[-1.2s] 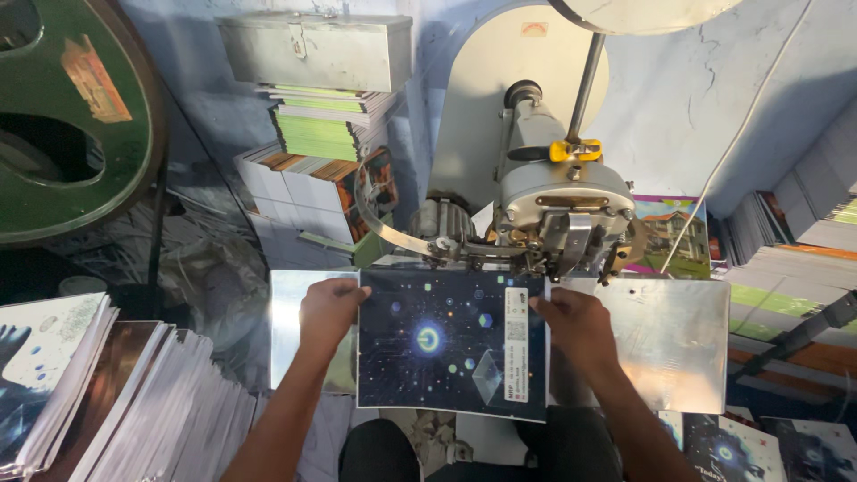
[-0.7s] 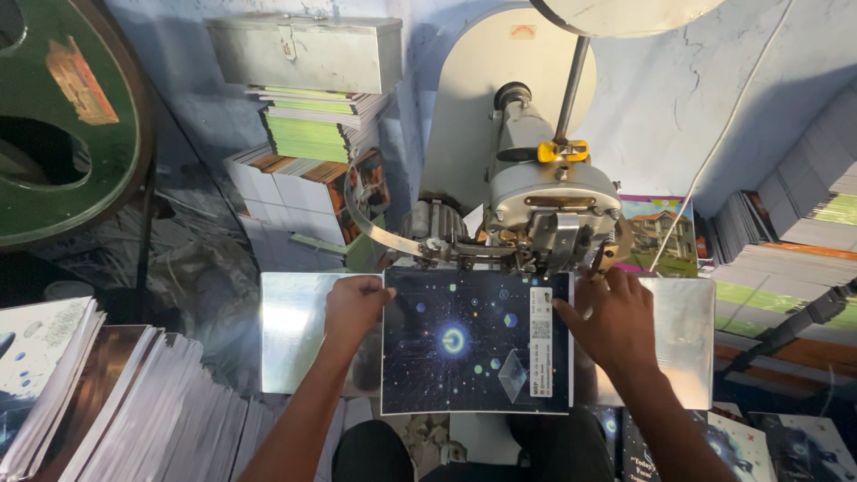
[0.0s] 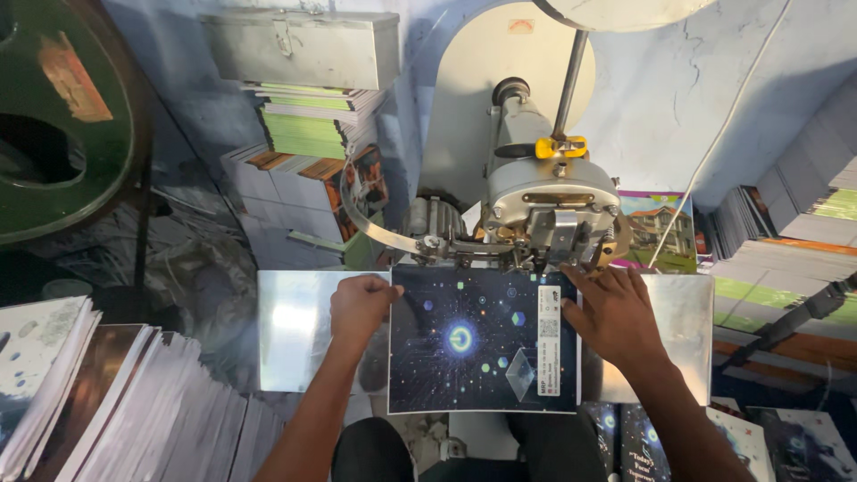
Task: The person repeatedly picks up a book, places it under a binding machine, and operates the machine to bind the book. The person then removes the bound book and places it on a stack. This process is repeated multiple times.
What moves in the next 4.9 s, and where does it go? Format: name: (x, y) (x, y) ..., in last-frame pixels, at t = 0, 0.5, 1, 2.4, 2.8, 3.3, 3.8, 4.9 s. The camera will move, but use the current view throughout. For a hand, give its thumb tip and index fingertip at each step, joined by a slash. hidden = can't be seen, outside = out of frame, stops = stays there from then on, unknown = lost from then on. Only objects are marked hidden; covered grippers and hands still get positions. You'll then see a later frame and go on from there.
book with dark blue space-themed cover: (483, 339) (488, 341) (526, 343) (581, 342) (593, 341) (604, 342) (612, 343) (650, 352)
left hand: (400, 290)/(391, 295) (405, 291)/(397, 300) (443, 291)/(432, 299) (495, 292)/(479, 304) (508, 293)/(488, 317) (518, 297)/(503, 324) (523, 298)/(508, 325) (572, 352)/(559, 349)
right hand: (565, 307)/(567, 265) (567, 308)/(570, 266) (543, 307)/(557, 268) (551, 301)/(557, 267) (550, 296)/(561, 268) (559, 298)/(568, 266) (564, 297)/(573, 267) (651, 327)/(648, 258)

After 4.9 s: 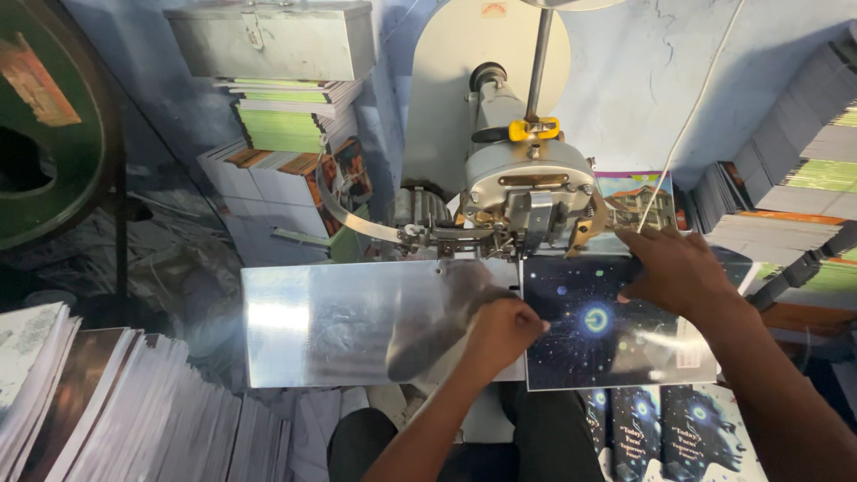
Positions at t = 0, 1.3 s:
book with dark blue space-themed cover: (624, 320) (737, 298)
left hand: (550, 326)/(538, 324) (717, 308)/(709, 303)
right hand: (625, 296)/(619, 230) (728, 396)/(743, 342)

